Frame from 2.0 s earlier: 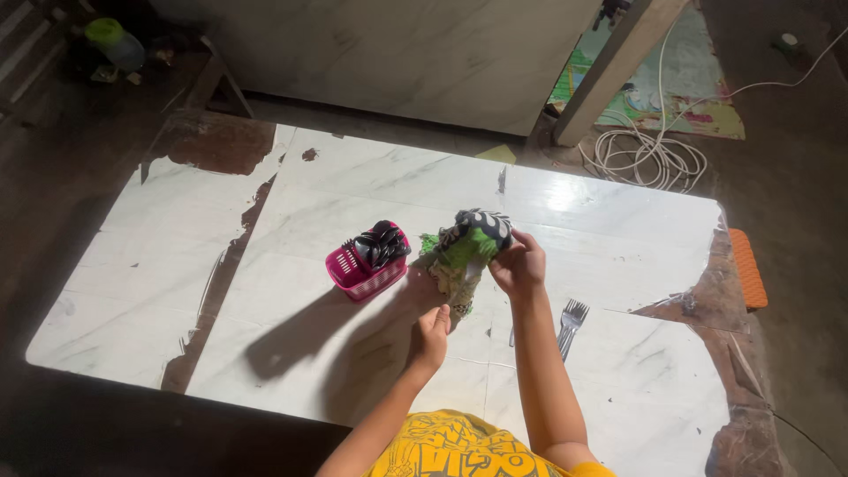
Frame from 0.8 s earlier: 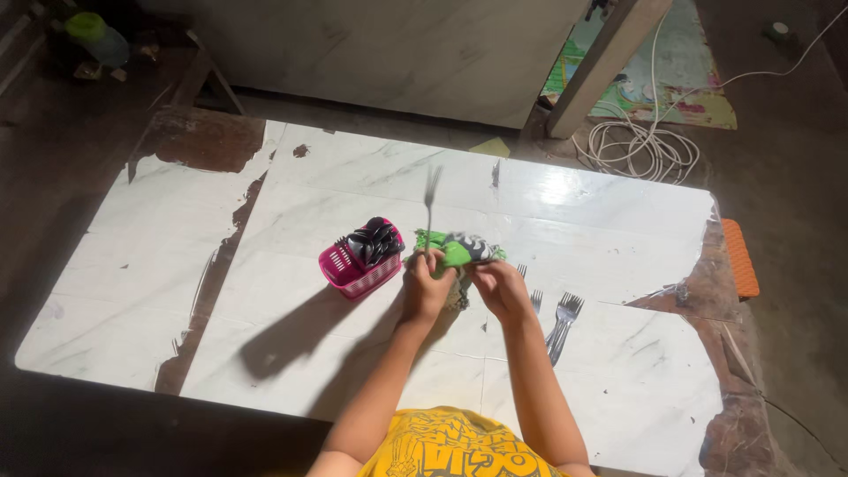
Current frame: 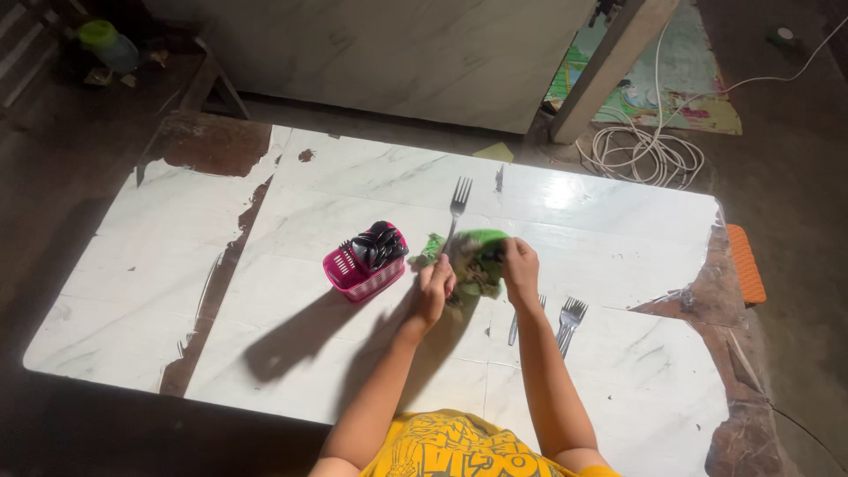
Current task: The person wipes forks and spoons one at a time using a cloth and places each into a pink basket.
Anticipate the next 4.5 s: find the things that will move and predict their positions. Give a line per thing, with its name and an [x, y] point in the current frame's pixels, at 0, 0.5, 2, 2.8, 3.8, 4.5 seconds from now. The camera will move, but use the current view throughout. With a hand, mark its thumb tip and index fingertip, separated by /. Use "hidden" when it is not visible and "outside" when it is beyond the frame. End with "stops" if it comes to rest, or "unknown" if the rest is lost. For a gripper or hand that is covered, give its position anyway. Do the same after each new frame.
green, black and white patterned cloth: [473, 262] [478, 288] [460, 274] [469, 273] [451, 299] [443, 304]
metal fork: [453, 223] [470, 228] [479, 243] [454, 278] [451, 241] [340, 227]
left hand: [443, 255]/[447, 282] [456, 265]/[458, 289] [461, 306]/[461, 306] [446, 318]/[452, 328] [450, 213]/[447, 217] [323, 202]/[319, 208]
right hand: [508, 237]/[496, 246] [482, 237]/[482, 245] [483, 241]/[476, 240] [494, 247]/[480, 246] [460, 263]/[455, 258] [466, 296]/[461, 293]

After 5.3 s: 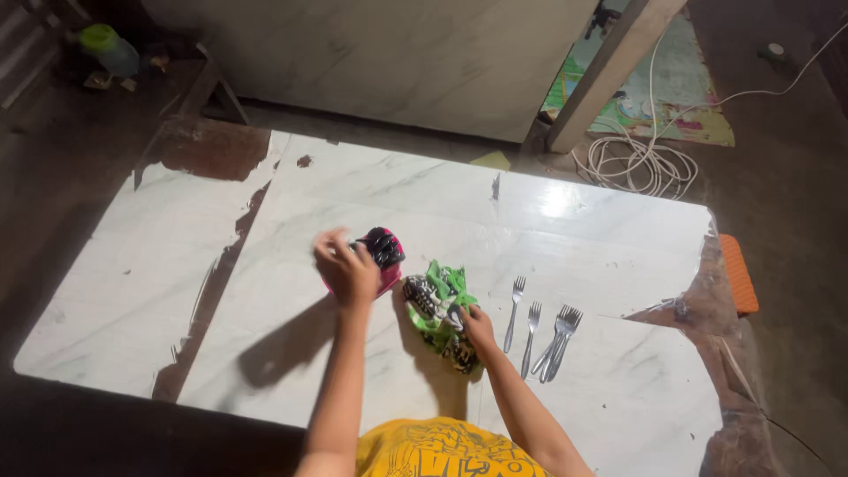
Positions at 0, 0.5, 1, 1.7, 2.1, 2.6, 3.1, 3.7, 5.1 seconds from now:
green, black and white patterned cloth: [441, 311] [437, 301] [430, 305] [458, 321] [457, 306] [467, 282] stops
metal fork: [514, 311] [514, 311] [518, 294] [464, 250] [460, 243] hidden hidden hidden hidden
left hand: [360, 244]/[342, 231] [526, 322]/[513, 307] [508, 315]/[499, 306] [463, 261]/[465, 253] [450, 262]/[456, 263] [455, 276]/[459, 282] [462, 274]/[464, 284] [453, 281]/[459, 284] [452, 277]/[450, 276]
right hand: [458, 304]/[454, 305] [442, 309]/[455, 296] [437, 319]/[443, 312] [469, 284]/[458, 282] [466, 261]/[455, 257] [487, 233]/[482, 229] [480, 235]/[477, 236] [476, 243]/[470, 237] [490, 230]/[488, 219]

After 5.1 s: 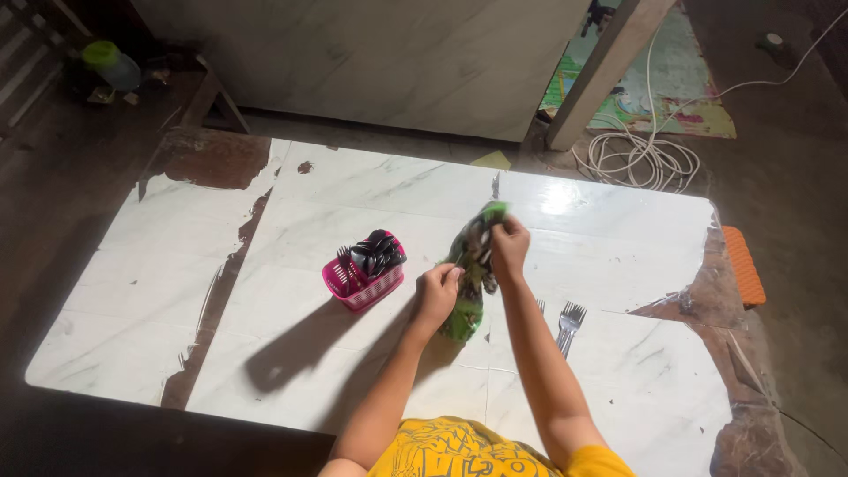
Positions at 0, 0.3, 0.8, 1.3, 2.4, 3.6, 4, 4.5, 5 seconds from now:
green, black and white patterned cloth: [472, 269] [481, 264] [455, 268] [460, 267] [467, 277] [455, 282] [454, 293] [455, 301] [458, 292]
metal fork: hidden [449, 240] [472, 225] [478, 227] [470, 221] [460, 221] [458, 217] [453, 228] [460, 230]
left hand: [456, 270]/[454, 269] [446, 266]/[456, 268] [455, 270]/[462, 261] [461, 269]/[466, 268] [443, 230]/[438, 239] [464, 207]/[454, 211] [454, 189]/[449, 191] [438, 188]/[435, 192] [453, 203]/[455, 210]
right hand: [493, 223]/[490, 212] [513, 233]/[500, 229] [470, 235]/[463, 232] [477, 227]/[471, 231] [469, 227]/[462, 229] [466, 231]/[455, 228] [470, 253]/[460, 257] [480, 278]/[476, 278] [499, 238]/[460, 256]

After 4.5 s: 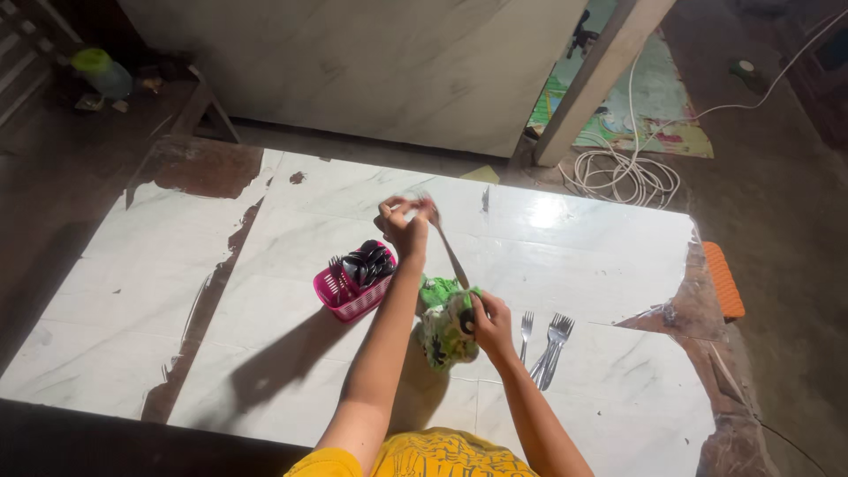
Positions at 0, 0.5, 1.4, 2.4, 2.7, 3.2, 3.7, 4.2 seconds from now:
green, black and white patterned cloth: [448, 321] [452, 313] [445, 303] [457, 308] [449, 319] [462, 325] [462, 301] [464, 299]
metal fork: [447, 248] [453, 250] [443, 267] [462, 254] [447, 250] [408, 234] [465, 262] hidden
left hand: [432, 208]/[430, 212] [448, 223]/[449, 230] [428, 227]/[428, 231] [467, 254]/[458, 256] [446, 236]/[444, 239] [401, 219]/[406, 219] [458, 272]/[452, 260] [445, 300]/[446, 286]
right hand: [473, 298]/[469, 298] [493, 259]/[454, 275] [474, 289]/[458, 261] [460, 265]/[458, 271] [453, 284]/[453, 288] [493, 300]/[482, 298] [467, 271]/[458, 268] [471, 253]/[465, 258]

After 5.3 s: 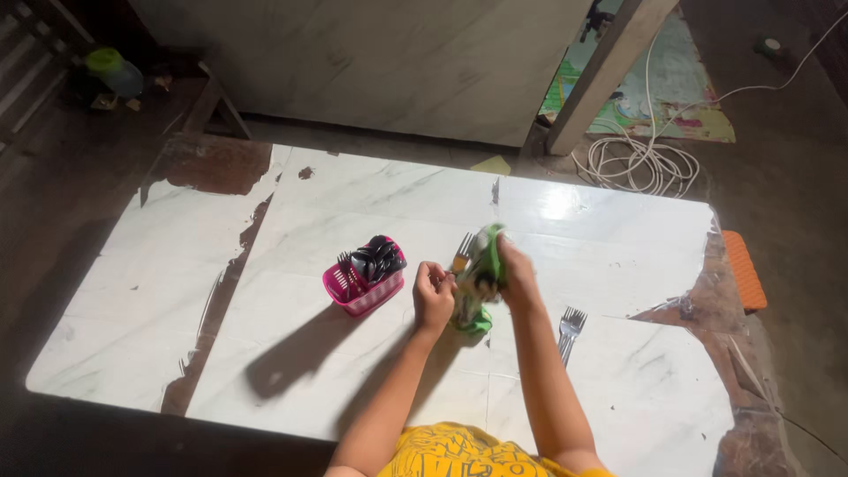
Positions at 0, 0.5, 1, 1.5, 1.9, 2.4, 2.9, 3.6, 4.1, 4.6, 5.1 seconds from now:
green, black and white patterned cloth: [480, 278] [470, 273] [483, 280] [469, 297] [471, 287] [474, 286] [471, 275] [458, 291] [449, 300] [448, 317] [448, 323]
metal fork: [458, 262] [456, 265] [454, 268] [464, 258] [464, 293] [460, 299] [459, 271] [462, 239] [465, 226] [462, 211] [414, 200]
left hand: [452, 276]/[443, 278] [454, 289]/[458, 284] [455, 267]/[452, 263] [458, 270]/[462, 268] [470, 271]/[470, 271] [470, 274]/[466, 270] [463, 262]/[459, 263] [456, 226]/[448, 217] [460, 181]/[452, 185] [446, 158]/[445, 162] [382, 172]/[382, 171]
right hand: [503, 234]/[487, 239] [493, 234]/[487, 241] [505, 239]/[482, 245] [465, 264]/[460, 262] [478, 232]/[471, 245] [472, 234]/[483, 251] [498, 224]/[474, 234] [465, 244]/[457, 243] [470, 269]/[462, 274] [469, 310]/[461, 314] [474, 316]/[469, 322]

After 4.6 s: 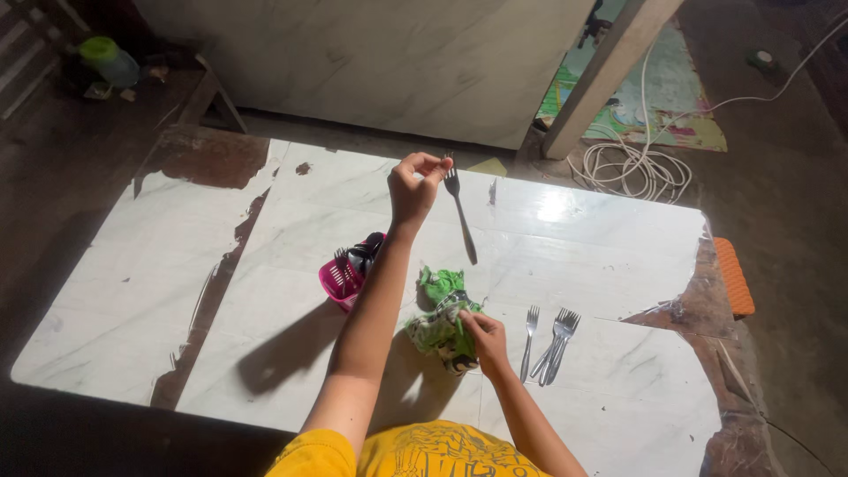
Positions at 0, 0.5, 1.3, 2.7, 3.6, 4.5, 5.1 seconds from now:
green, black and white patterned cloth: [444, 321] [442, 327] [440, 329] [445, 310] [470, 302] [456, 306] [451, 307]
metal fork: [461, 215] [413, 202] [333, 267] hidden hidden hidden hidden
metal fork: [527, 342] [527, 342] [527, 342] [532, 307] [460, 269] [433, 289] [454, 280]
left hand: [446, 162]/[445, 165] [381, 174]/[381, 173] [337, 258]/[326, 252] [517, 317]/[517, 317] [466, 272]/[460, 272] [442, 246]/[438, 246] [456, 250]/[452, 250]
right hand: [464, 314]/[456, 318] [469, 320]/[464, 326] [472, 319]/[465, 325] [432, 339]/[434, 341] [488, 266]/[471, 267] [482, 281]/[459, 275] [463, 273]/[461, 265]

